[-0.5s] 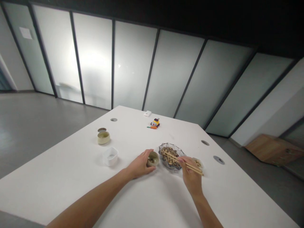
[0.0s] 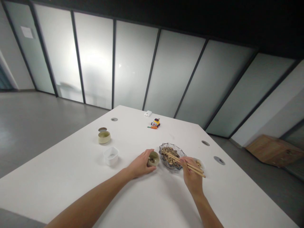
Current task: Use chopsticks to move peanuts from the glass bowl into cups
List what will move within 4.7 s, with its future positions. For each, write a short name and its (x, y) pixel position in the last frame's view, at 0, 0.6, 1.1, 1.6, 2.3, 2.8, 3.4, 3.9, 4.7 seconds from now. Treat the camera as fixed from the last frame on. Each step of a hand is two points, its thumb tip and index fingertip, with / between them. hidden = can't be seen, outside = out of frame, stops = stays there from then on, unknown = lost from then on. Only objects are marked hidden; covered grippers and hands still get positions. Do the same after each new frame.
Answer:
right hand: (182, 159)/(179, 161) (189, 158)/(184, 160) (181, 159)/(178, 161) (188, 156)/(185, 159) (185, 158)/(182, 160) (180, 160)/(176, 162) (179, 159)/(177, 162) (183, 158)/(180, 160) (187, 157)/(183, 159)

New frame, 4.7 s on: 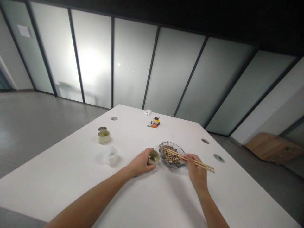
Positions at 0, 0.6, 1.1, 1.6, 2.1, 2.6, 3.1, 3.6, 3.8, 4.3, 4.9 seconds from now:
right hand: (188, 155)/(184, 157) (187, 155)/(184, 157) (181, 157)/(178, 159) (191, 154)/(187, 157) (187, 155)/(184, 159) (183, 157)/(180, 161) (189, 154)/(187, 157) (194, 153)/(190, 158) (192, 154)/(187, 158) (186, 155)/(183, 158) (186, 155)/(184, 158)

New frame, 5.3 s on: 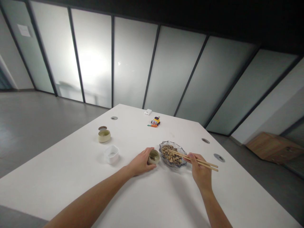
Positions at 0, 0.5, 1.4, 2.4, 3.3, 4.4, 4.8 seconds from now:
pair of wooden chopsticks: (193, 160) (191, 160) (188, 161) (189, 161) (193, 159) (184, 161) (189, 159)
right hand: (190, 153)/(187, 156) (189, 154)/(185, 157) (185, 156)/(181, 158) (184, 155)/(181, 158) (191, 153)/(188, 156) (181, 157)/(178, 160) (187, 155)/(184, 157)

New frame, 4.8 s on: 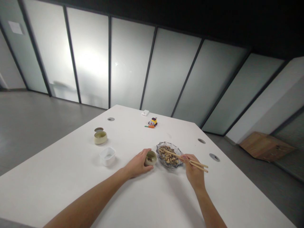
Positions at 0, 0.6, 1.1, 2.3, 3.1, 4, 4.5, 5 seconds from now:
pair of wooden chopsticks: (186, 160) (190, 159) (185, 161) (188, 157) (176, 161) (184, 159) (194, 160) (188, 160)
right hand: (184, 155)/(181, 157) (188, 154)/(185, 156) (181, 155)/(179, 157) (191, 153)/(190, 156) (177, 155)/(174, 159) (192, 153)/(182, 157) (192, 153)/(188, 155) (186, 155)/(183, 156)

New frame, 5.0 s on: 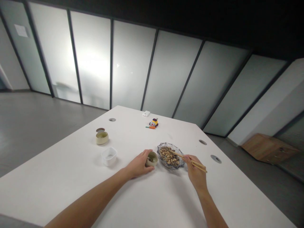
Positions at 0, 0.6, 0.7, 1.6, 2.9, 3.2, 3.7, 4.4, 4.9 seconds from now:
right hand: (186, 156)/(183, 158) (185, 157)/(182, 158) (185, 157)/(182, 157) (183, 157)/(180, 158) (184, 157)/(181, 160) (185, 156)/(182, 160) (188, 156)/(185, 159) (192, 154)/(188, 159) (189, 154)/(185, 158)

